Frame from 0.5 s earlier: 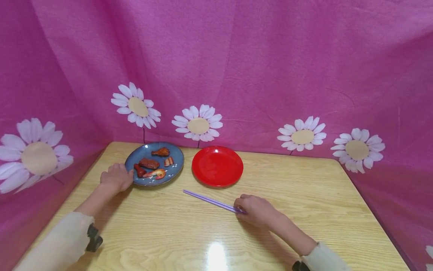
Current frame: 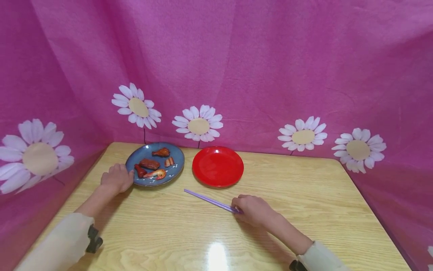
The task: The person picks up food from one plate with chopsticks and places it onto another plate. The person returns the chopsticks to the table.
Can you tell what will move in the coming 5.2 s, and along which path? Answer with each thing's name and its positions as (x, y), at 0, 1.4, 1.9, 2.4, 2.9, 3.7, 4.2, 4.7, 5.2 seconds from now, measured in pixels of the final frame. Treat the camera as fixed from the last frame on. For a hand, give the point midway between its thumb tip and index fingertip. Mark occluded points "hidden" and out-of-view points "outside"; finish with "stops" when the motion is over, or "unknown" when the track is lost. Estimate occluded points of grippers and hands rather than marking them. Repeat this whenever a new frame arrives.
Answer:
pair of purple chopsticks: (219, 203) (220, 201) (219, 200) (218, 192) (221, 186) (220, 192) (214, 188) (221, 178) (215, 170)
right hand: (237, 210) (237, 207) (240, 205) (236, 203) (232, 197) (228, 190) (222, 193) (234, 177) (224, 166)

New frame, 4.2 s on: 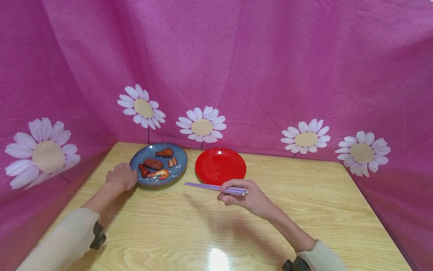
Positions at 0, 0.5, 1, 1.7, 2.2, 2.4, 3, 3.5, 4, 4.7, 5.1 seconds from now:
pair of purple chopsticks: (216, 188) (224, 178) (217, 170) (204, 161) (201, 156) (200, 155) (197, 152) (196, 150) (191, 146) (193, 142) (197, 140)
right hand: (224, 194) (236, 177) (227, 167) (215, 154) (211, 147) (209, 145) (204, 143) (201, 141) (195, 137) (195, 130) (200, 127)

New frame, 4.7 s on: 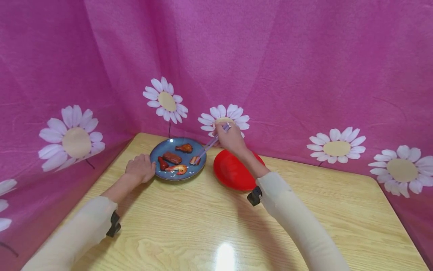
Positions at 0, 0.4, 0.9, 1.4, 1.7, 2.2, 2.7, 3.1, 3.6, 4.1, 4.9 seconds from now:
pair of purple chopsticks: (214, 141) (218, 138) (233, 135) (245, 141) (248, 143) (245, 143) (242, 143) (230, 139) (211, 138) (202, 141) (195, 145)
striped pork belly piece: (195, 160) (196, 157) (211, 154) (227, 161) (230, 163) (226, 162) stops
right hand: (217, 128) (223, 125) (237, 122) (251, 127) (253, 130) (250, 130) (246, 130) (236, 125) (220, 125) (213, 130) (206, 133)

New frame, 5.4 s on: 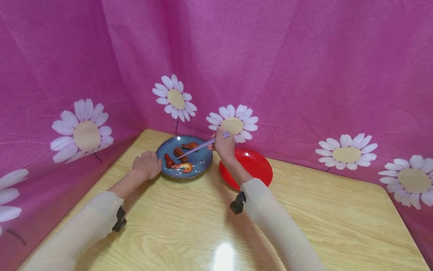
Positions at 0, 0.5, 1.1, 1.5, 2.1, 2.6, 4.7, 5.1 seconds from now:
pair of purple chopsticks: (203, 145) (211, 143) (231, 144) (247, 145) (267, 150) (273, 154) (241, 143) (221, 144)
brown chicken wing piece: (181, 155) (184, 150) (199, 149) (216, 148) (234, 150) (242, 156) (245, 160) (245, 160)
right hand: (217, 132) (228, 131) (249, 134) (267, 136) (284, 142) (289, 146) (252, 131) (232, 131)

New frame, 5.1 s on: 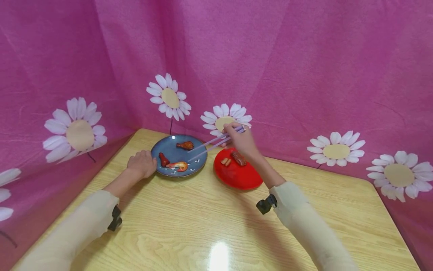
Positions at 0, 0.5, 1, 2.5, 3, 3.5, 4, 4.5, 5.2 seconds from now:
pair of purple chopsticks: (216, 142) (204, 148) (201, 147) (208, 143) (225, 138) (243, 142) (257, 143) (268, 145) (281, 149)
orange shrimp: (179, 166) (179, 166) (179, 166) (181, 161) (194, 153) (212, 157) (225, 157) (236, 158) (249, 160)
right hand: (226, 130) (212, 135) (208, 134) (221, 129) (239, 124) (257, 129) (271, 131) (282, 133) (295, 136)

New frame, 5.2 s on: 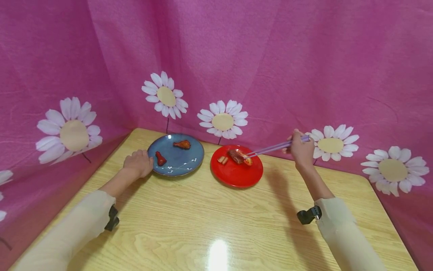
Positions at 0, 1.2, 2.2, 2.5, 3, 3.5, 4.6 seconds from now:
pair of purple chopsticks: (277, 147) (276, 147) (270, 144) (258, 141) (236, 140) (213, 142) (186, 147)
right hand: (291, 134) (287, 136) (282, 131) (269, 129) (248, 128) (226, 129) (200, 136)

